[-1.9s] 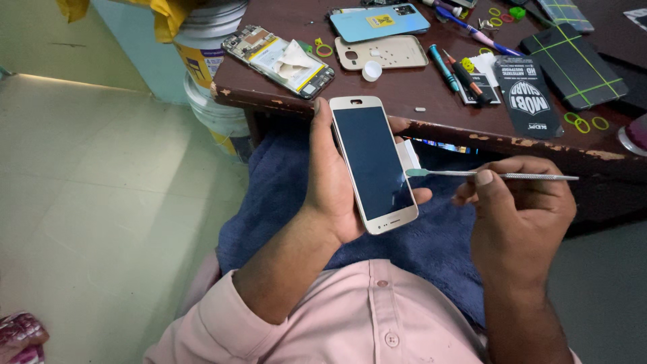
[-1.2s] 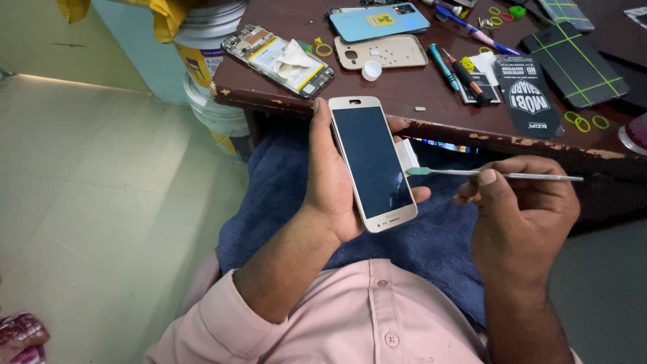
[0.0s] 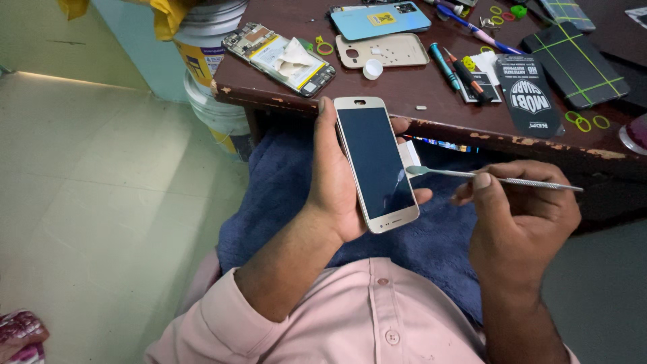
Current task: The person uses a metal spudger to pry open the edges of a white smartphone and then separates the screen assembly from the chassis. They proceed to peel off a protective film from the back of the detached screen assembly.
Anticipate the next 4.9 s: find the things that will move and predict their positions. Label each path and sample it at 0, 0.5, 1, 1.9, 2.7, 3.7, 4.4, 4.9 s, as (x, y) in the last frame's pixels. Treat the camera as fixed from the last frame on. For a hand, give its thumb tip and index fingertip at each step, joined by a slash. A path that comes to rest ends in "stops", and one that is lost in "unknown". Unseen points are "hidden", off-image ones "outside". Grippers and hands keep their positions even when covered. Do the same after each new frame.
smartphone chassis: (375, 165) (373, 163) (368, 161) (332, 137) (330, 133) (392, 166) (384, 166) (382, 165)
smartphone screen assembly: (376, 164) (374, 162) (369, 160) (333, 135) (331, 132) (394, 165) (385, 166) (383, 165)
metal spudger: (494, 179) (491, 185) (484, 193) (499, 170) (436, 81) (464, 98) stops
small razor blade: (410, 158) (408, 155) (405, 153) (367, 124) (363, 122) (433, 167) (429, 174) (427, 175)
left hand: (315, 101)/(402, 125) (314, 102)/(401, 126) (307, 100)/(393, 122) (265, 93)/(339, 90) (262, 87)/(343, 89) (350, 94)/(433, 121) (339, 94)/(418, 113) (336, 93)/(416, 114)
right hand: (484, 175)/(490, 177) (480, 178)/(487, 180) (469, 184)/(479, 186) (489, 164)/(495, 169) (433, 103)/(439, 100) (436, 177)/(428, 175) (430, 188)/(428, 185) (429, 190)/(426, 187)

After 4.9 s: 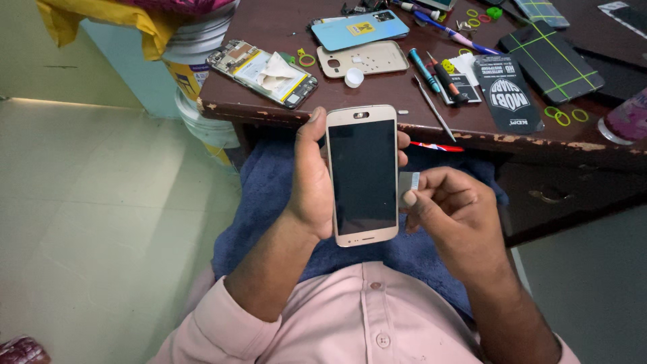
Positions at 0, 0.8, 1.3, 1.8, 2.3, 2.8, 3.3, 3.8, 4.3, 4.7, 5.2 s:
smartphone chassis: (362, 176) (359, 177) (353, 173) (352, 171) (352, 171) (347, 172) (348, 174) (349, 175) (348, 172) (343, 167) (342, 166)
smartphone screen assembly: (363, 176) (359, 177) (354, 173) (353, 171) (353, 171) (347, 172) (348, 174) (350, 175) (348, 172) (343, 167) (342, 166)
small razor blade: (408, 183) (405, 184) (404, 187) (404, 187) (399, 191) stops
left hand: (314, 109)/(392, 125) (307, 105)/(389, 133) (298, 108)/(385, 128) (295, 107)/(385, 129) (300, 107)/(385, 134) (290, 102)/(384, 136) (291, 102)/(381, 143) (292, 103)/(382, 144) (287, 100)/(379, 139) (281, 99)/(372, 137) (277, 100)/(372, 134)
right hand: (411, 197)/(409, 194) (414, 195)/(403, 191) (404, 201)/(405, 194) (406, 200)/(406, 195) (401, 204)/(401, 198) stops

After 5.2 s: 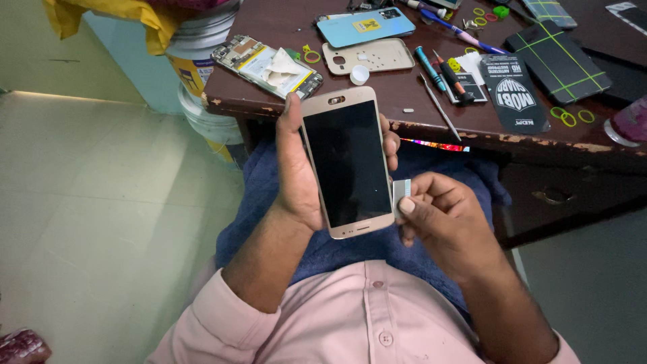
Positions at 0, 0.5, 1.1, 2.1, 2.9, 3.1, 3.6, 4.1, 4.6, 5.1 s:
smartphone chassis: (348, 163) (349, 163) (348, 162) (345, 159) (340, 157) (340, 156) (335, 147) (338, 148) (344, 154) (386, 171)
smartphone screen assembly: (348, 163) (350, 163) (349, 163) (346, 161) (340, 157) (340, 156) (336, 147) (340, 148) (347, 155) (394, 185)
small razor blade: (401, 191) (401, 193) (399, 193) (395, 194) (398, 193) (398, 190) (445, 141) (441, 124) (438, 106) (438, 106)
left hand: (283, 95)/(379, 130) (280, 94)/(381, 130) (291, 97)/(374, 113) (294, 99)/(374, 119) (285, 102)/(369, 121) (287, 102)/(365, 120) (283, 94)/(355, 101) (282, 93)/(356, 103) (293, 101)/(360, 114) (402, 150)/(396, 121)
right hand: (410, 199)/(405, 200) (412, 198)/(406, 203) (407, 204)/(404, 201) (400, 205)/(397, 203) (405, 202)/(397, 200) (404, 199)/(397, 198) (449, 147)/(449, 141) (434, 117)/(431, 115) (411, 141)/(423, 122) (380, 216)/(393, 164)

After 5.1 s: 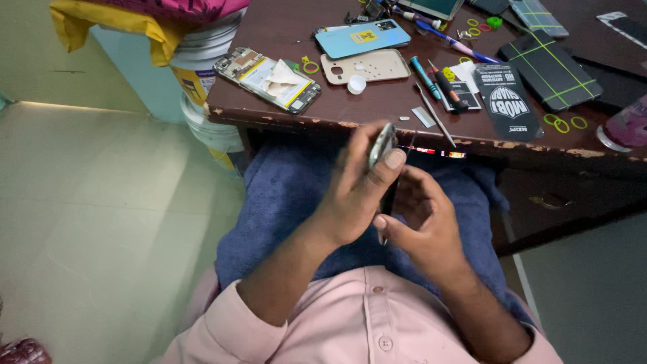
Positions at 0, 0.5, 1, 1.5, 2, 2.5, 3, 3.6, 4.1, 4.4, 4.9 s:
smartphone chassis: (383, 177) (396, 185) (388, 187) (411, 173) (412, 169) (412, 169) (388, 154) (393, 160) (481, 168) (479, 162) (481, 154)
smartphone screen assembly: (391, 190) (415, 179) (407, 179) (436, 169) (446, 169) (448, 176) (411, 145) (401, 195) (470, 178) (522, 165) (520, 161)
left hand: (398, 157)/(393, 128) (214, 175)/(127, 86) (246, 174)/(180, 98) (446, 193)/(438, 134) (439, 206)/(437, 151) (434, 212)/(434, 149) (399, 160)/(423, 151) (418, 164)/(420, 145) (444, 200)/(426, 149) (461, 248)/(454, 214) (446, 227)/(443, 203)
right hand: (378, 220)/(390, 170) (392, 220)/(398, 174) (386, 222)/(393, 177) (406, 222)/(414, 169) (404, 227)/(423, 157) (405, 229)/(426, 160) (423, 209)/(417, 160) (407, 222)/(411, 163) (504, 210)/(450, 165) (499, 205)/(452, 186) (481, 199)/(445, 171)

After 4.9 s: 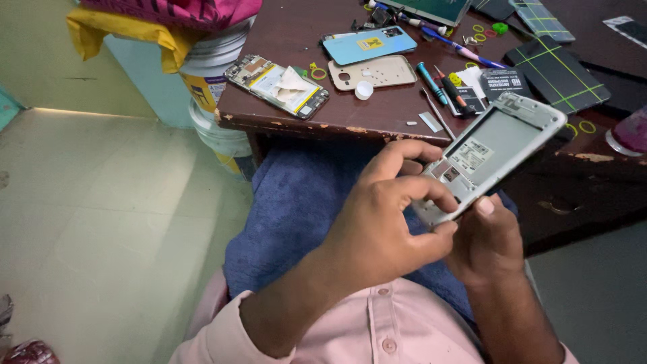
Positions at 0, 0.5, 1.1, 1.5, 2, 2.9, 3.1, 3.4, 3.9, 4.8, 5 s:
smartphone chassis: (485, 160) (474, 157) (421, 166) (419, 165) (415, 163) (404, 156) (399, 153) (388, 150) (375, 143) (332, 159) (330, 158)
smartphone screen assembly: (525, 167) (495, 161) (461, 181) (467, 182) (474, 183) (494, 187) (500, 188) (511, 195) (517, 207) (490, 240) (489, 242)
left hand: (451, 232)/(448, 208) (432, 229)/(430, 141) (427, 212)/(429, 145) (427, 214)/(431, 146) (428, 210)/(425, 137) (414, 203)/(416, 130) (412, 199)/(415, 125) (401, 193)/(402, 117) (376, 165)/(386, 102) (270, 162)/(339, 114) (268, 161)/(338, 115)
right hand: (486, 204)/(449, 176) (443, 206)/(467, 165) (418, 230)/(439, 172) (420, 232)/(439, 173) (425, 233)/(444, 169) (437, 230)/(464, 164) (440, 231)/(470, 165) (446, 231)/(477, 164) (464, 237)/(486, 163) (436, 256)/(479, 185) (434, 258)/(477, 187)

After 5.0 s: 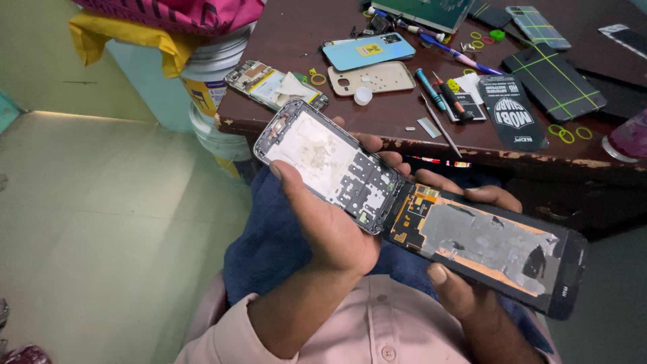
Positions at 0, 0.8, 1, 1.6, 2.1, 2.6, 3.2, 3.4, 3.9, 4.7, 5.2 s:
smartphone chassis: (331, 165) (332, 163) (333, 161) (337, 157) (337, 154) (337, 151) (313, 139) (249, 117) (268, 94) (272, 103) (272, 103)
smartphone screen assembly: (486, 248) (487, 249) (488, 251) (494, 248) (499, 243) (514, 235) (517, 237) (521, 233) (497, 216) (496, 187) (514, 196)
left hand: (270, 168)/(339, 123) (274, 159)/(346, 126) (274, 158)/(348, 123) (278, 150)/(353, 119) (275, 145)/(355, 117) (275, 136)/(360, 113) (273, 130)/(337, 107) (217, 118)/(261, 82) (273, 119)/(264, 85) (285, 121)/(257, 90) (464, 260)/(461, 243)
right hand: (433, 263)/(475, 193) (438, 262)/(475, 191) (440, 266)/(475, 197) (450, 265)/(477, 190) (460, 267)/(476, 190) (489, 269)/(477, 192) (486, 278)/(468, 193) (492, 277)/(472, 187) (488, 255)/(446, 165) (562, 198)/(450, 155) (580, 200)/(484, 155)

